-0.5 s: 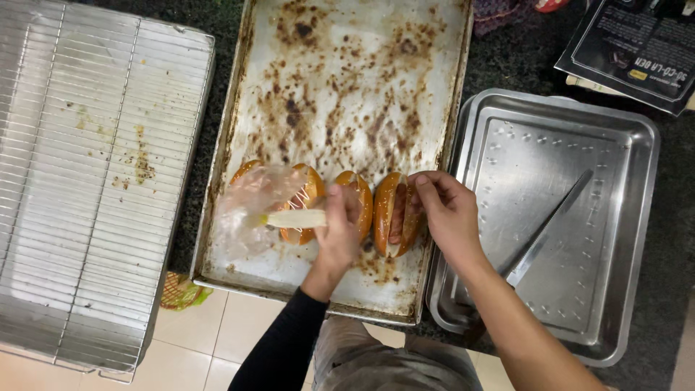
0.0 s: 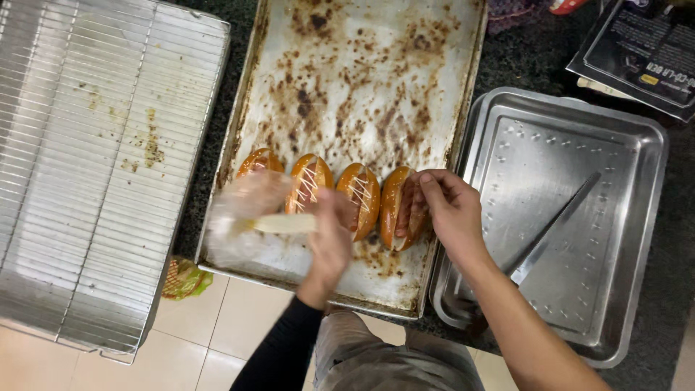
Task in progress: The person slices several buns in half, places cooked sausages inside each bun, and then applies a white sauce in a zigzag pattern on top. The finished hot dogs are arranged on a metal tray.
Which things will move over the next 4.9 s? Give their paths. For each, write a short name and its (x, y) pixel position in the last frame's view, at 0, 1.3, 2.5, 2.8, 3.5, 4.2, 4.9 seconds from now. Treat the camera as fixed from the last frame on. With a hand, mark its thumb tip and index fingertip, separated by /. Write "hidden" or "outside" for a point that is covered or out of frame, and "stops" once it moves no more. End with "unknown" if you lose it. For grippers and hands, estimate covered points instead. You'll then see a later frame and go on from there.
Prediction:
plastic piping bag of white sauce: (286, 224) (370, 191) (352, 256) (329, 253) outside (691, 181) outside
left hand: (325, 194)/(338, 226) (398, 158)/(408, 191) (381, 219)/(391, 250) (353, 213)/(379, 241) (241, 290)/(304, 386) (678, 142)/(625, 206) (690, 184)/outside
right hand: (423, 177)/(412, 179) (497, 177)/(482, 178) (470, 196)/(455, 198) (465, 201)/(450, 203) (460, 307)/(445, 283) (648, 261)/(606, 254) outside

